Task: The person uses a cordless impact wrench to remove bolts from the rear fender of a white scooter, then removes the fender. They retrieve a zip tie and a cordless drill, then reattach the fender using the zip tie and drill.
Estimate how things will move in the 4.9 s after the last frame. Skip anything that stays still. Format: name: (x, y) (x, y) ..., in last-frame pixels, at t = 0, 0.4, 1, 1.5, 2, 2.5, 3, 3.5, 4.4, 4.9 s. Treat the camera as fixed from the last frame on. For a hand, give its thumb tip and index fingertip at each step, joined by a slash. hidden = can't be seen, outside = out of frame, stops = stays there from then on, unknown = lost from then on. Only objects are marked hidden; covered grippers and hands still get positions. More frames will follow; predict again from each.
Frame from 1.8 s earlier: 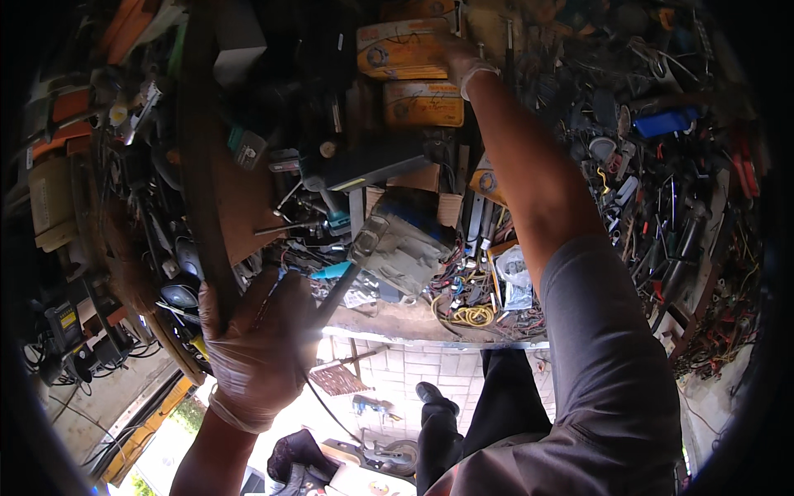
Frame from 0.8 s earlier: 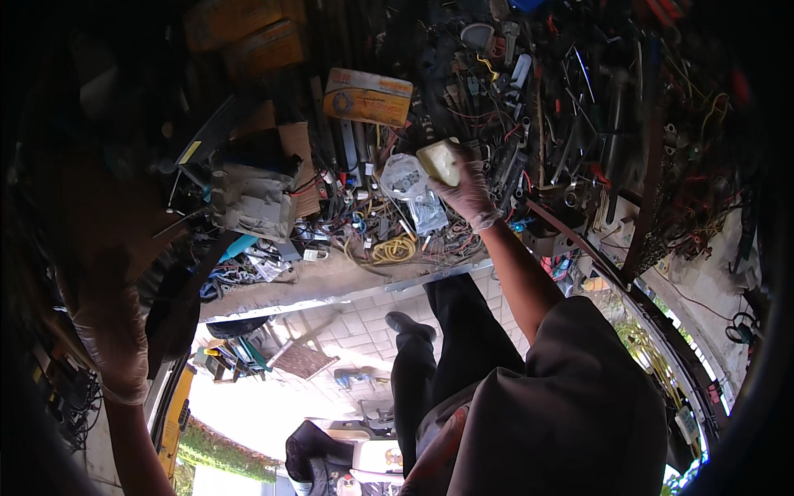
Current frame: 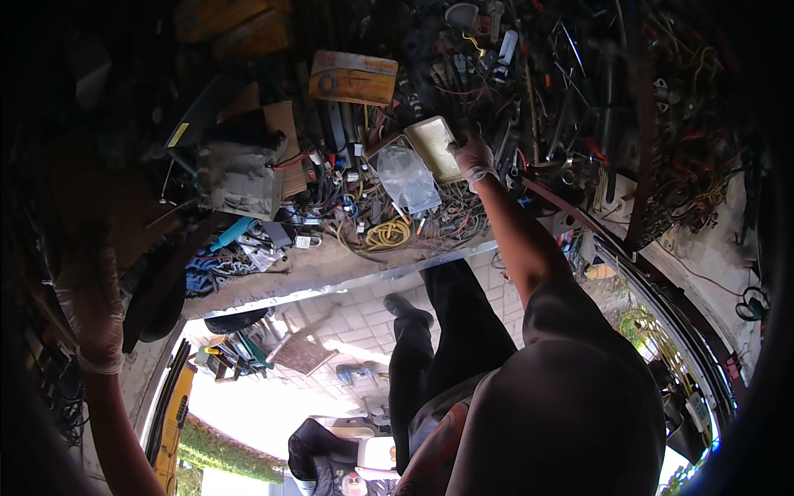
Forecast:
yellow tin lid with pale inside: (435, 149) (407, 174) (397, 166) (403, 173) (400, 168) (399, 171) (401, 173) (398, 170) (298, 12) (232, 39)
tin base holding plastic bags: (404, 177) (404, 177) (404, 177) (404, 177) (404, 177) (404, 177) (404, 177) (393, 177) (298, 24) (234, 51)
left hand: (68, 269)/(74, 224) (72, 269)/(74, 224) (98, 265)/(83, 224) (104, 266)/(89, 227) (96, 262)/(97, 242) (102, 262)/(77, 252) (93, 271)/(92, 238) (94, 260)/(97, 229) (123, 257)/(119, 232) (128, 261)/(124, 232)
right hand: (449, 141)/(458, 131) (386, 203)/(404, 184) (382, 187)/(408, 156) (400, 187)/(425, 151) (371, 171)/(414, 136) (388, 144)/(413, 138) (422, 164)/(442, 157) (407, 190)/(409, 186) (332, 13)/(331, 11) (291, 25)/(311, 16)

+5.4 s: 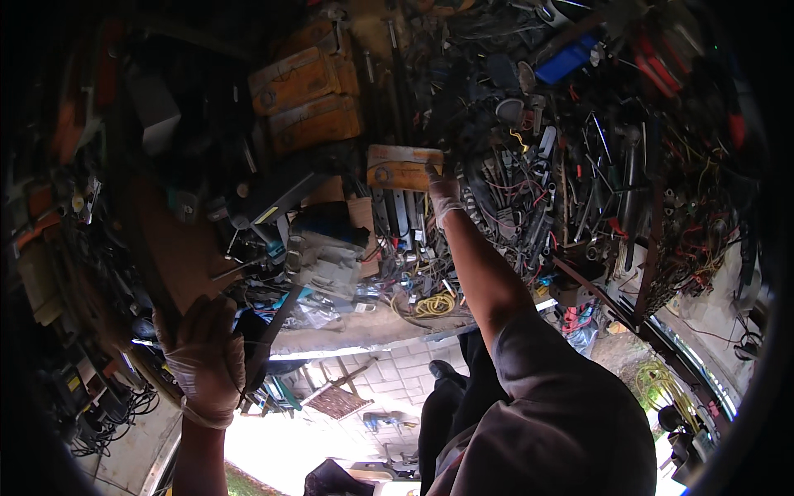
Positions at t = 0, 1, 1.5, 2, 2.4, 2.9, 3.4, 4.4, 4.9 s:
yellow tin box: (404, 167) (404, 153) (329, 117) (297, 126) stops
teal power tool: (184, 205) (184, 205) (184, 205) (184, 205) (184, 205) (184, 205) (184, 205) (151, 172) (131, 132)
left hand: (240, 337)/(224, 308) (244, 331)/(230, 302) (246, 328)/(239, 319) (237, 321)/(234, 297) (237, 321)/(231, 300) (235, 332)/(226, 307) (237, 335)/(226, 305) (252, 350)/(235, 326) (254, 353)/(242, 328)
right hand: (425, 160)/(443, 154) (430, 142)/(430, 132) (355, 106)/(369, 84) (397, 192)/(396, 193) (439, 284)/(441, 285) (357, 258)/(349, 256) (202, 184)/(199, 171) (171, 219)/(174, 181) (135, 153)/(142, 134)

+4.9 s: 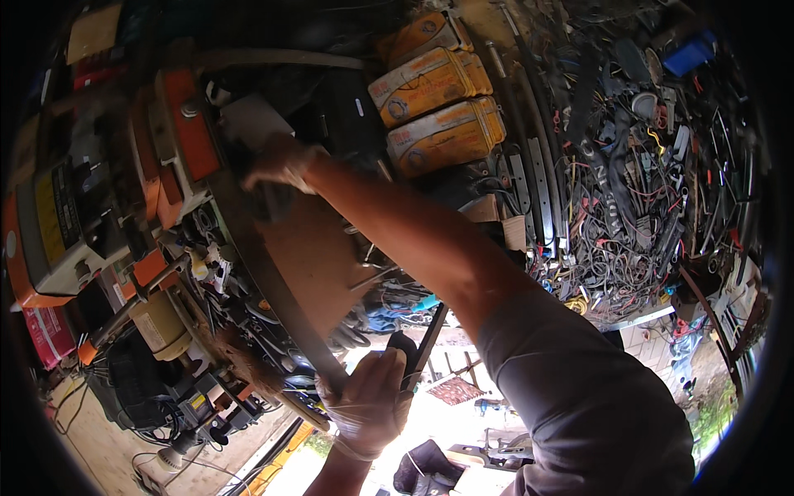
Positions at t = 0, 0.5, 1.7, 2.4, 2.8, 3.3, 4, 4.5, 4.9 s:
black cordless drill: hidden (320, 175) (673, 306) (661, 402) hidden hidden hidden hidden hidden
left hand: (411, 389)/(398, 365) (412, 391)/(401, 364) (402, 355)/(393, 334) (663, 298)/(650, 266) unknown
right hand: (252, 184)/(255, 161) (316, 196)/(331, 186) (619, 359)/(642, 316) (649, 418)/(660, 397) unknown

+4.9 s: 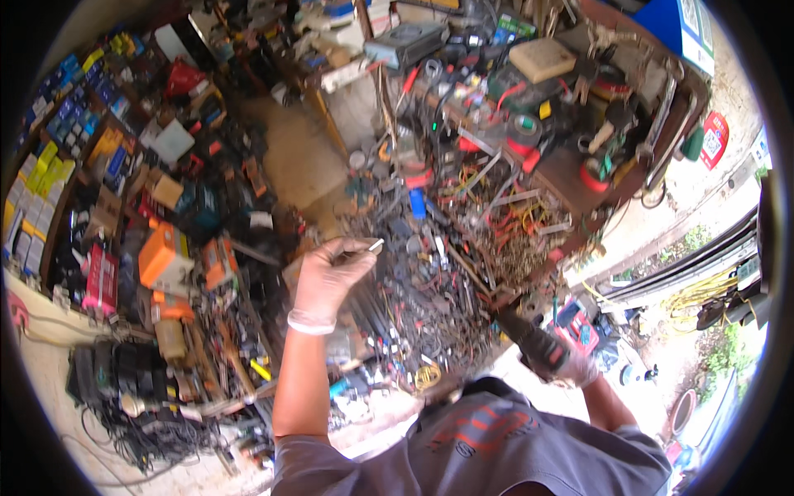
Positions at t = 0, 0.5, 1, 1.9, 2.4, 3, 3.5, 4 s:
black cordless drill: (533, 341) (448, 408) (447, 461) outside hidden hidden hidden hidden
small drill bit: (372, 246) (356, 439) outside hidden hidden hidden hidden hidden
black zip tie: hidden (335, 469) outside hidden hidden hidden hidden hidden
left hand: (370, 257)/(369, 246) (350, 454)/(346, 439) outside unknown
right hand: (540, 380)/(539, 358) (462, 443)/(439, 425) (473, 481)/(451, 480) outside unknown

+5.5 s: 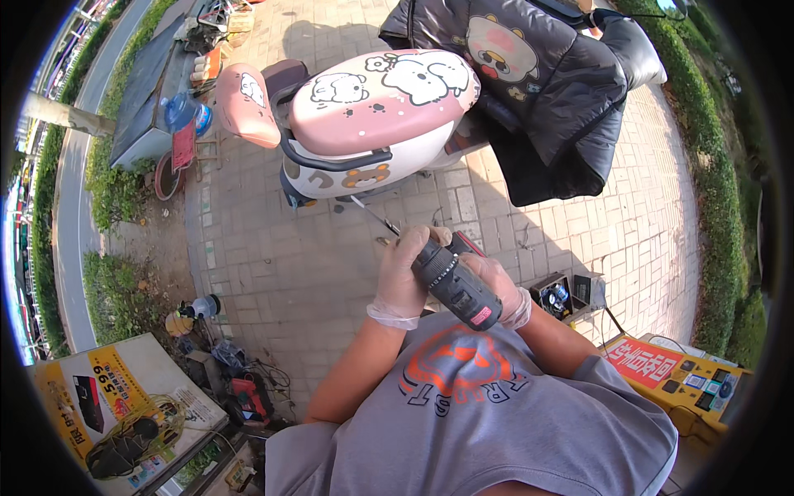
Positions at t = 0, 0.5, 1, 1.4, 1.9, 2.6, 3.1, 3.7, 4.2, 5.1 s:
black cordless drill: (457, 285) (473, 275) (467, 227) (451, 194) (439, 178) (427, 180) stops
small drill bit: hidden hidden (450, 210) (430, 185) hidden hidden hidden hidden hidden hidden
black zip tie: (387, 226) (414, 230) (413, 233) (422, 233) stops
left hand: (416, 231)/(439, 237) (445, 230)/(444, 235) (415, 246)/(416, 250) (417, 238)/(410, 231) (402, 188)/(401, 176) (400, 195)/(403, 190) (400, 198)/(402, 193) stops
right hand: (454, 300)/(445, 267) (477, 288)/(464, 257) (472, 231)/(473, 227) (455, 205)/(454, 201) (439, 190)/(435, 186) (436, 188)/(433, 184) (436, 184)/(427, 181) stops

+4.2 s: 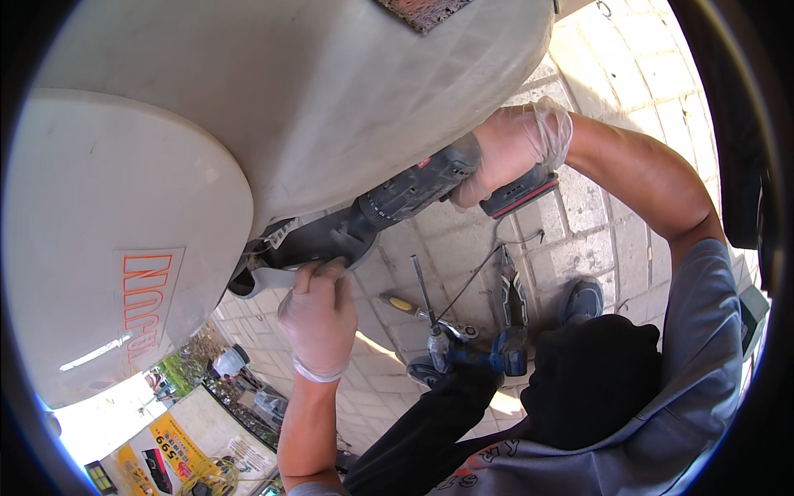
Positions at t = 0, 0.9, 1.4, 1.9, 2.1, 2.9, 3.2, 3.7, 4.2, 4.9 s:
black cordless drill: (417, 186) (415, 187) (414, 186) (468, 163) (557, 167) (587, 182) stops
small drill bit: hidden hidden hidden (374, 209) (489, 141) (559, 123) stops
black zip tie: (469, 280) (469, 280) (469, 280) (469, 280) (469, 280) (457, 291) (449, 296) (468, 174) (462, 192) (404, 183)
left hand: (340, 282)/(340, 267) (340, 281)/(337, 267) (342, 276)/(336, 266) (341, 278)/(336, 267) (338, 278)/(335, 262) (339, 267)/(332, 251) (341, 267)/(333, 250) (340, 273)/(334, 256) (336, 275)/(331, 262) (318, 244)/(309, 230)
right hand: (465, 194)/(426, 177) (463, 200)/(421, 173) (452, 200)/(420, 177) (516, 190)/(492, 168) (573, 198)/(559, 161) (463, 297)/(464, 293) (464, 289)/(465, 284) (475, 176)/(475, 164) (447, 194)/(445, 189) (374, 211)/(380, 206)

